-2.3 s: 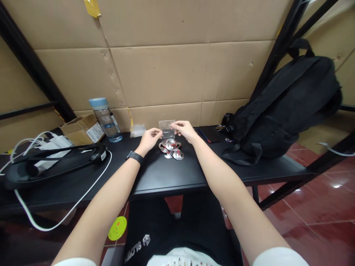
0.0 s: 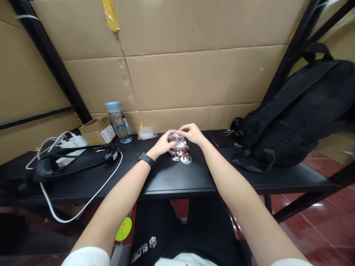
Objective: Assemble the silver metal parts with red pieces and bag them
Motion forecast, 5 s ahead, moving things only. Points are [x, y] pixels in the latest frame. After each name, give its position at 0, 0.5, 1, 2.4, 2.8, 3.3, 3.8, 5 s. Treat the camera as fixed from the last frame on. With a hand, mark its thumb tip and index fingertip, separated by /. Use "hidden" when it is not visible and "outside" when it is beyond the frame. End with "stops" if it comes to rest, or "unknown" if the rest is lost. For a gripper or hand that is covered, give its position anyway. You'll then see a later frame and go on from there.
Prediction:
clear plastic bag: [177, 137] [182, 127] [167, 127] hidden hidden hidden hidden hidden
clear plastic bag: hidden hidden [186, 130] [176, 134] [178, 131] [178, 126] hidden hidden
left hand: [177, 143]/[178, 134] [170, 142]/[175, 126] [167, 134]/[170, 136] [174, 143]/[173, 134] [172, 138]/[170, 128] [175, 141]/[184, 136] [164, 136]/[168, 135] [159, 139]/[158, 135]
right hand: [176, 133]/[177, 134] [183, 122]/[185, 126] [186, 123]/[185, 127] [175, 129]/[179, 132] [181, 122]/[183, 126] [180, 122]/[181, 126] [187, 125]/[187, 126] [184, 133]/[189, 133]

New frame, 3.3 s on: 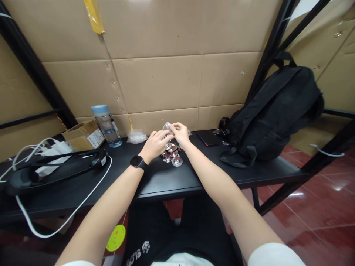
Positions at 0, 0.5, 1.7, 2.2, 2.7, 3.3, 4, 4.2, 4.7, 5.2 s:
clear plastic bag: hidden hidden [174, 136] [170, 134] [167, 132] [138, 136] [142, 142] [142, 142] [142, 142] hidden
silver metal disc: hidden hidden hidden hidden hidden hidden [174, 143] [175, 144] [176, 145] [164, 136]
left hand: [165, 143]/[174, 138] [155, 138]/[159, 137] [150, 142]/[149, 138] [165, 145]/[165, 137] [166, 140]/[169, 139] [151, 144]/[150, 141] [164, 144]/[166, 141] [171, 147]/[174, 146] [168, 145]/[169, 141] [161, 142]/[162, 139]
right hand: [169, 124]/[171, 128] [177, 127]/[177, 127] [175, 134]/[180, 135] [170, 124]/[172, 130] [168, 126]/[170, 128] [165, 146]/[164, 142] [174, 147]/[172, 144] [174, 149]/[178, 147] [179, 146]/[179, 143] [163, 142]/[164, 136]

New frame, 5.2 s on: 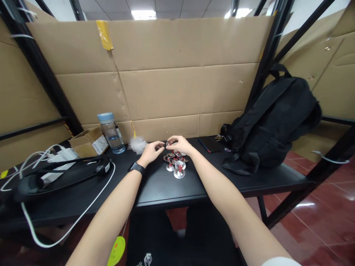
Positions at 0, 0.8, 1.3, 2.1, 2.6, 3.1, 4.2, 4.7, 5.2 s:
silver metal disc: [167, 144] [172, 144] [167, 145] hidden hidden [194, 146] hidden hidden hidden
silver metal disc: hidden hidden hidden [186, 147] [187, 150] [169, 144] [178, 139] [191, 145] [192, 146]
small red piece: hidden hidden hidden hidden hidden [165, 144] [166, 150] [164, 154] [164, 154]
left hand: [165, 149]/[166, 147] [166, 151]/[167, 152] [167, 148]/[167, 149] [161, 153]/[162, 155] [161, 153]/[163, 154] [167, 145]/[167, 142] [163, 149]/[162, 151] [161, 155]/[161, 155] [161, 155]/[161, 155]
right hand: [167, 149]/[168, 144] [169, 144]/[171, 139] [165, 148]/[166, 143] [187, 145]/[186, 144] [190, 152]/[184, 150] [164, 142]/[165, 142] [172, 143]/[173, 140] [189, 148]/[190, 147] [191, 147]/[193, 146]

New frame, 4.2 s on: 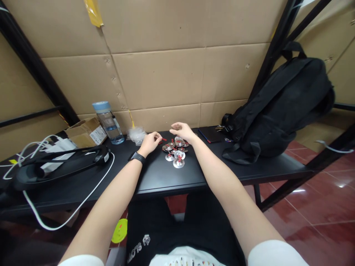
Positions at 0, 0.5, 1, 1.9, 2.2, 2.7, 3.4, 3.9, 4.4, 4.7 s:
silver metal disc: [177, 129] [190, 134] [191, 136] hidden hidden hidden hidden hidden hidden hidden
silver metal disc: hidden hidden hidden [173, 130] [167, 133] [169, 132] [190, 135] [192, 135] stops
small red piece: hidden hidden hidden [175, 132] [168, 136] [164, 139] [161, 142] [161, 142] hidden hidden
left hand: [161, 138]/[161, 140] [159, 144]/[159, 144] [160, 145]/[160, 145] [160, 134]/[162, 134] [169, 138]/[167, 136] [169, 136]/[166, 136] [157, 144]/[157, 145] [159, 144]/[161, 144] [158, 144]/[161, 143] [159, 141]/[161, 140]
right hand: [171, 133]/[172, 129] [188, 138]/[189, 136] [190, 137]/[192, 136] [175, 131]/[175, 127] [170, 133]/[170, 128] [167, 131]/[167, 128] [192, 133]/[189, 131] [188, 136]/[188, 136] [171, 141]/[171, 141] [172, 140]/[170, 141]

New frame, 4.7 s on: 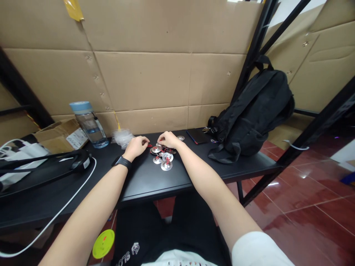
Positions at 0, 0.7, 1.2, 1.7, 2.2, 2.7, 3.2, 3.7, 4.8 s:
silver metal disc: [160, 143] [151, 137] [177, 135] [179, 138] [179, 138] [180, 138] hidden hidden hidden
silver metal disc: hidden hidden hidden hidden [163, 142] [153, 137] [175, 133] hidden hidden
silver metal disc: hidden hidden hidden hidden hidden hidden [167, 142] [167, 142] [154, 141]
small red piece: hidden [149, 137] [149, 143] [151, 146] hidden hidden hidden hidden hidden
small red piece: hidden hidden hidden hidden hidden [150, 138] [151, 141] [150, 147] hidden
left hand: [147, 144]/[149, 143] [151, 140]/[151, 140] [146, 146]/[146, 147] [147, 145]/[148, 144] [149, 142]/[150, 143] [152, 140]/[153, 141] [147, 144]/[148, 146] [147, 144]/[147, 146] [154, 143]/[154, 144]
right hand: [161, 143]/[158, 144] [149, 139]/[150, 137] [176, 136]/[176, 134] [178, 139]/[179, 137] [162, 142]/[162, 142] [148, 137]/[154, 138] [173, 135]/[175, 132] [170, 140]/[172, 140] [150, 142]/[156, 141]

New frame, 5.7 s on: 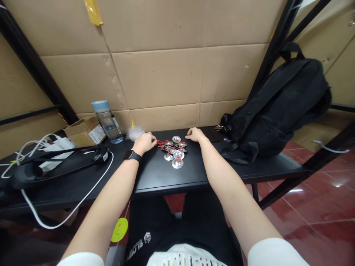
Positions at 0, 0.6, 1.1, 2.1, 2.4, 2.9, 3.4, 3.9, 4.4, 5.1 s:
silver metal disc: [176, 139] [176, 139] [173, 138] [167, 136] [168, 136] [168, 135] [165, 137] [165, 135] [172, 132] [187, 134]
small red piece: hidden hidden hidden hidden hidden hidden hidden [162, 135] [162, 139] [159, 143]
left hand: [156, 141]/[156, 143] [159, 144]/[161, 143] [161, 143]/[163, 143] [160, 144]/[162, 144] [160, 146]/[163, 144] [158, 146]/[161, 145] [163, 138]/[163, 139] [162, 137]/[163, 137] [160, 140]/[159, 141] [159, 147]/[161, 143]
right hand: [186, 138]/[188, 136] [189, 139]/[189, 136] [170, 141]/[167, 142] [169, 138]/[165, 136] [170, 137]/[167, 135] [170, 137]/[167, 135] [167, 137]/[164, 137] [165, 141]/[160, 131] [170, 139]/[169, 132] [187, 140]/[186, 132]

